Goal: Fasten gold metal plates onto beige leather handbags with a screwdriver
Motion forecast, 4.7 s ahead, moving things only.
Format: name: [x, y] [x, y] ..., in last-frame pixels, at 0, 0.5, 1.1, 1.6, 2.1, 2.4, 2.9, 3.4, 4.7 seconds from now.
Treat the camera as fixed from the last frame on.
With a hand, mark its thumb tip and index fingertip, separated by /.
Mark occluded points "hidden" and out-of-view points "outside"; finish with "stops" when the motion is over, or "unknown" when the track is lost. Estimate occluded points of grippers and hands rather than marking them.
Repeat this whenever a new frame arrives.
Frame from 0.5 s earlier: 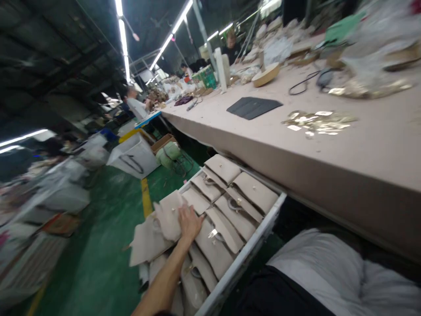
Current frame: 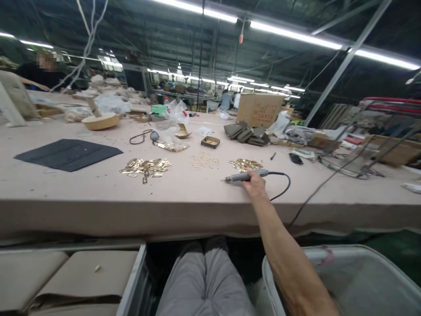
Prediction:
beige leather handbag: hidden hidden outside outside outside outside outside outside [238, 315]
right hand: [248, 169]/[254, 170] [284, 196]/[284, 200] outside unknown

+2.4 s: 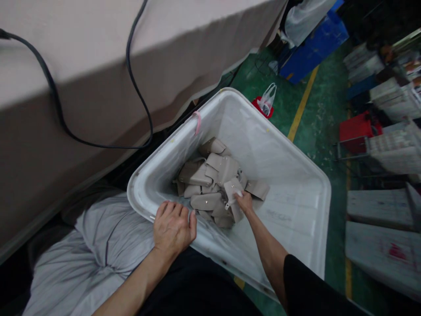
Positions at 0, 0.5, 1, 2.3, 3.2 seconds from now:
beige leather handbag: [234, 198] [218, 232] hidden outside outside
left hand: [194, 212]/[188, 217] [180, 232]/[158, 204] unknown
right hand: [235, 194]/[237, 194] [258, 215]/[245, 200] unknown

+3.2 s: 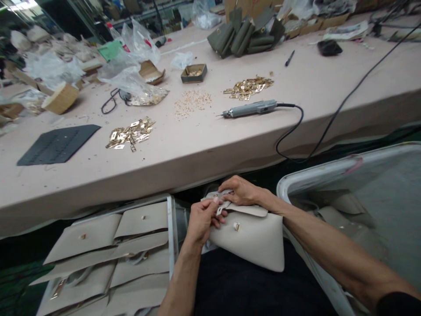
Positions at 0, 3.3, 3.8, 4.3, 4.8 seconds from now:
beige leather handbag: [247, 232] [231, 216] [229, 234] [228, 238] [226, 239]
small gold metal plate: hidden [216, 141] [211, 194] [216, 216] [214, 215]
left hand: [221, 199]/[223, 204] [217, 210]/[213, 213] [216, 211]/[210, 213] [216, 215]/[212, 213] [215, 216]/[211, 213]
right hand: [223, 198]/[218, 195] [217, 146]/[217, 146] [209, 198]/[209, 193] [223, 209]/[211, 218] [213, 207]/[211, 207]

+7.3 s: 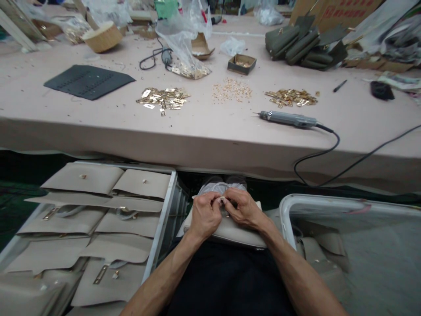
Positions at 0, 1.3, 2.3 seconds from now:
small gold metal plate: [222, 201] [225, 191] [229, 191]
left hand: [219, 199]/[225, 201] [225, 196]/[223, 193] [238, 197]/[232, 195]
right hand: [224, 201]/[225, 206] [225, 196]/[225, 189] [229, 188]/[227, 189]

